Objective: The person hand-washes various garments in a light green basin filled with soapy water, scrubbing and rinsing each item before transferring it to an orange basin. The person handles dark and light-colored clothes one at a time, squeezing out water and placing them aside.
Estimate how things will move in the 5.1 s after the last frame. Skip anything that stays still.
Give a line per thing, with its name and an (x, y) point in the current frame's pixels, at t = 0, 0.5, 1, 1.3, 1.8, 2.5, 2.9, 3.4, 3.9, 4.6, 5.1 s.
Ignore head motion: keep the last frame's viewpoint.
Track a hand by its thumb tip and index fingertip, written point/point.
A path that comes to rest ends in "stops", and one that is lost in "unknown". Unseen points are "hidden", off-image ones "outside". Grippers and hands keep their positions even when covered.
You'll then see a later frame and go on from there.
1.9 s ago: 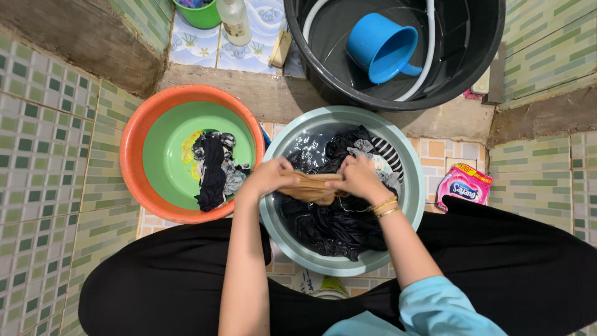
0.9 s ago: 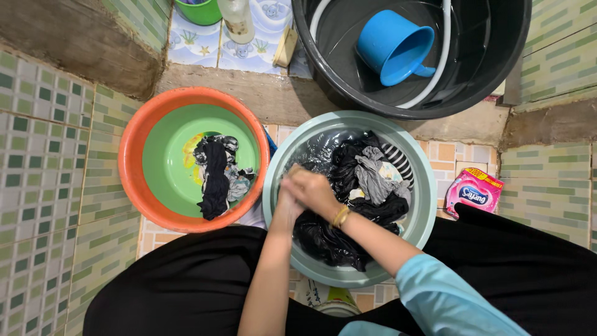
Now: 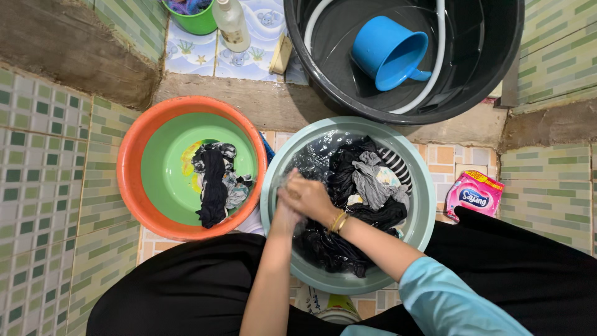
tan garment: (292, 188) (285, 186) (295, 187) (300, 188) (297, 188) (296, 191) (297, 191) (334, 173) (297, 172) (246, 170) (245, 168)
left hand: (290, 169)/(297, 180) (275, 175)/(291, 171) (288, 173)/(300, 173) (289, 169)/(300, 174) (281, 181)/(298, 180) (288, 179)/(298, 181) (291, 173)/(307, 172) (348, 177)/(343, 170) (358, 182)/(353, 186) (252, 176)/(236, 169) (353, 184)/(351, 181)
right hand: (283, 189)/(289, 189) (295, 194)/(296, 185) (280, 194)/(289, 193) (296, 172)/(301, 172) (294, 193)/(297, 188) (301, 198)/(302, 185) (287, 200)/(295, 205) (354, 165)/(332, 177) (361, 172)/(348, 189) (306, 181)/(290, 198) (364, 197)/(387, 181)

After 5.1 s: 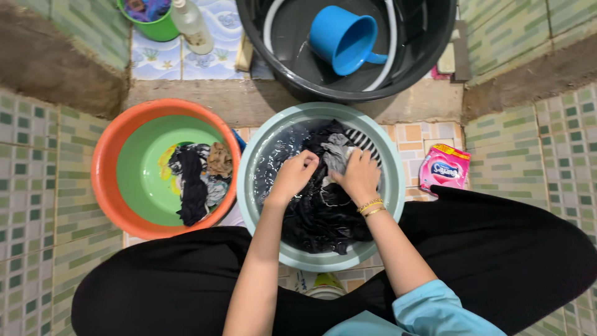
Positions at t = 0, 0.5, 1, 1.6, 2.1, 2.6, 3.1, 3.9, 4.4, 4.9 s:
grey garment: (337, 153) (329, 140) (289, 144) (286, 170) (291, 170) (291, 172) (291, 168) (278, 170) (276, 167) (289, 180)
left hand: (317, 161)/(316, 159) (330, 172)/(319, 146) (290, 150)/(284, 133) (262, 174)/(252, 167) (277, 174)/(271, 158) (279, 178)/(272, 175) (278, 177)/(264, 168) (265, 163)/(256, 163) (259, 164)/(264, 161) (279, 162)/(283, 163)
right hand: (332, 174)/(351, 157) (326, 153)/(336, 144) (307, 185)/(308, 172) (308, 170)/(314, 164) (312, 156)/(312, 157) (305, 157)/(299, 155) (278, 171)/(272, 159) (280, 179)/(283, 170) (265, 178)/(270, 168) (283, 151)/(296, 157)

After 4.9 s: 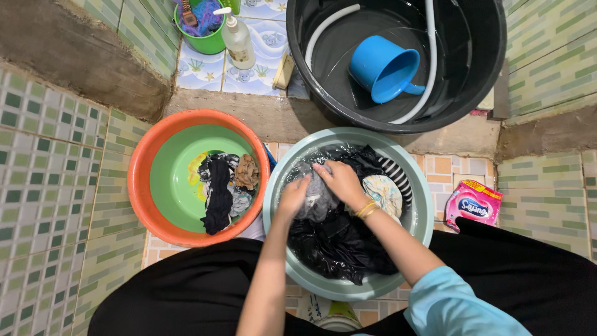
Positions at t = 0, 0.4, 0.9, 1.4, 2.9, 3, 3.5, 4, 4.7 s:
grey garment: (317, 195) (314, 192) (318, 182) (307, 193) (299, 195) (301, 184) (313, 175) (315, 190) (320, 190)
left hand: (309, 176)/(311, 177) (307, 186)/(307, 183) (297, 170)/(300, 170) (301, 187)/(291, 178) (294, 175)/(299, 175) (291, 176)/(303, 179) (286, 168)/(291, 168) (328, 202)/(316, 213) (316, 169)/(323, 171)
right hand: (316, 167)/(327, 174) (320, 190)/(323, 181) (340, 163)/(338, 158) (301, 188)/(301, 174) (289, 198)/(297, 190) (292, 189)/(301, 186) (345, 141)/(353, 144) (332, 185)/(329, 172) (335, 181)/(326, 155)

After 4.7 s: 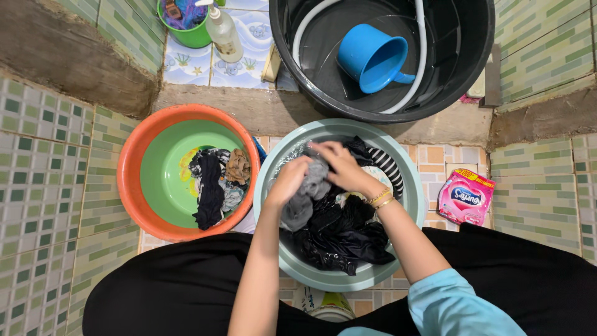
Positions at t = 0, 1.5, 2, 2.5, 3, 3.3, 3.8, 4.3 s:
grey garment: (309, 187) (314, 187) (306, 186) (296, 189) (290, 190) (296, 188) (296, 197) (302, 190)
left hand: (304, 165)/(312, 167) (313, 176)/(313, 176) (305, 168)/(291, 154) (293, 177)/(281, 165) (285, 164)/(293, 170) (291, 170)/(300, 168) (287, 170)/(287, 167) (296, 164)/(304, 166)
right hand: (323, 177)/(314, 151) (332, 150)/(325, 156) (325, 183)/(321, 180) (305, 183)/(297, 169) (280, 192)/(287, 182) (296, 161)/(304, 159) (292, 179)/(290, 164) (303, 158)/(306, 155)

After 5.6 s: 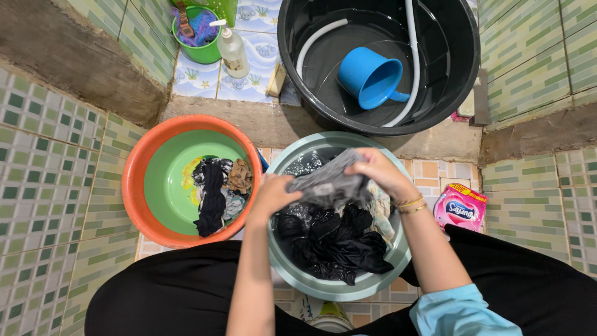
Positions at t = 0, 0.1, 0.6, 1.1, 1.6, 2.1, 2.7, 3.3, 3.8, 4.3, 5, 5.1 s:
grey garment: (330, 183) (327, 184) (306, 183) (329, 195) (334, 190) (314, 180) (303, 177) (306, 181) (311, 190) (302, 192) stops
left hand: (299, 196)/(294, 185) (292, 189)/(289, 179) (283, 189)/(283, 175) (284, 186)/(291, 183) (289, 175)/(298, 181) (294, 193)/(292, 176) (300, 169)/(305, 166) (289, 182)/(291, 180) (304, 174)/(304, 169) (303, 178)/(291, 163) (284, 184)/(290, 183) (278, 184)/(287, 183)
right hand: (347, 171)/(338, 164) (349, 170)/(344, 163) (314, 179)/(316, 169) (288, 191)/(290, 183) (292, 166)/(295, 169) (330, 184)/(332, 172) (311, 191)/(319, 180) (328, 172)/(329, 173) (322, 163)/(323, 164) (316, 179)/(307, 177) (290, 181)/(290, 169) (292, 180)/(291, 173)

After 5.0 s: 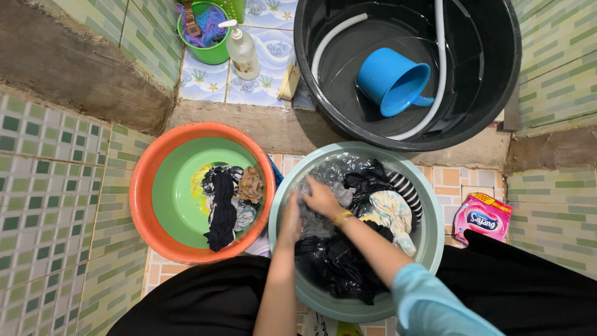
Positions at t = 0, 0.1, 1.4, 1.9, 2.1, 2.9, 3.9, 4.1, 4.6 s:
grey garment: (313, 207) (315, 206) (325, 194) (320, 212) (337, 207) (330, 196) (310, 197) (310, 192) (338, 206)
left hand: (297, 195)/(303, 192) (291, 194)/(300, 192) (295, 190)/(304, 192) (318, 215)/(317, 189) (317, 222)/(312, 209) (330, 204)/(328, 186) (308, 215)/(306, 208) (306, 202)/(299, 190) (340, 212)/(342, 197)
right hand: (304, 193)/(304, 180) (307, 193)/(306, 184) (297, 205)/(301, 202) (325, 209)/(318, 197) (356, 216)/(345, 201) (325, 202)/(326, 184) (317, 207)/(313, 192) (318, 191)/(320, 192) (331, 214)/(327, 195)

